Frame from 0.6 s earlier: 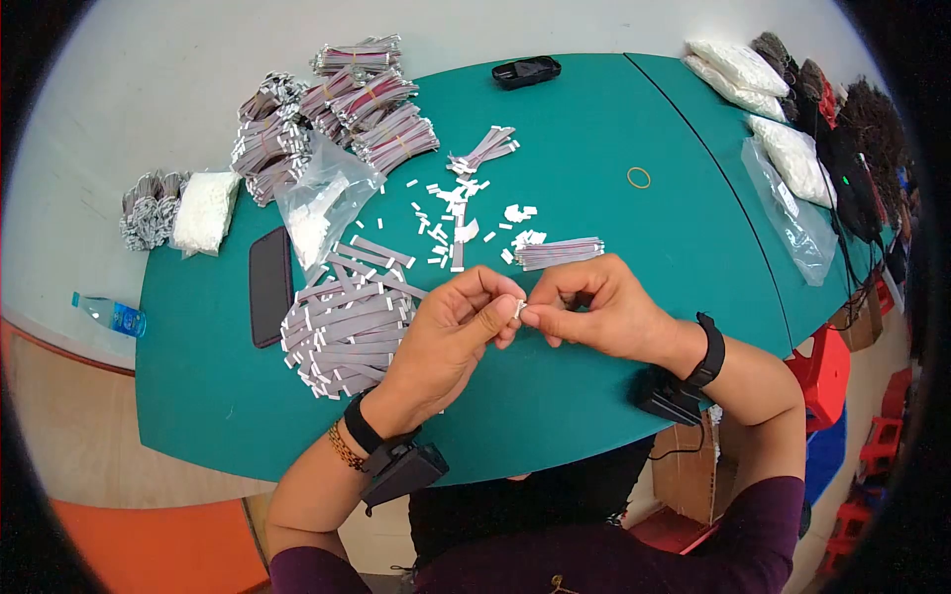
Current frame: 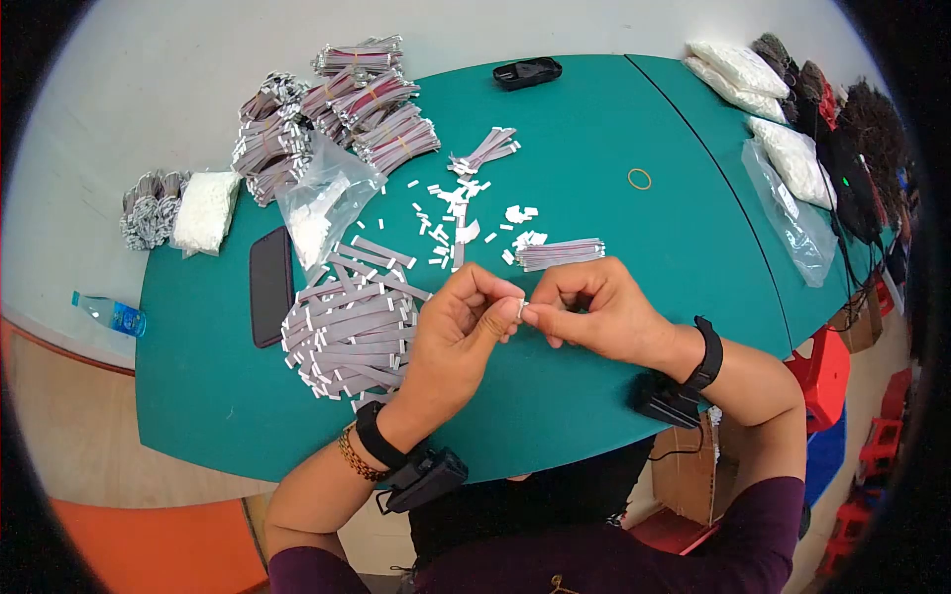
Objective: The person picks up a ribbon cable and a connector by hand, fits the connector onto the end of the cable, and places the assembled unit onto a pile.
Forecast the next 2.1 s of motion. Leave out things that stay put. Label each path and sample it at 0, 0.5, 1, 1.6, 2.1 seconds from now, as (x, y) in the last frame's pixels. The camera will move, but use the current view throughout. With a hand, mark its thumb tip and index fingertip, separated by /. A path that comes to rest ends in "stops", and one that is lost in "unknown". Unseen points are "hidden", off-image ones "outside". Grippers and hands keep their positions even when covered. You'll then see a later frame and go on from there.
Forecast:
left hand: (516, 301)/(516, 300) (516, 300)/(519, 300) (523, 304)/(520, 300) (507, 282)/(516, 294) (521, 304)/(510, 319)

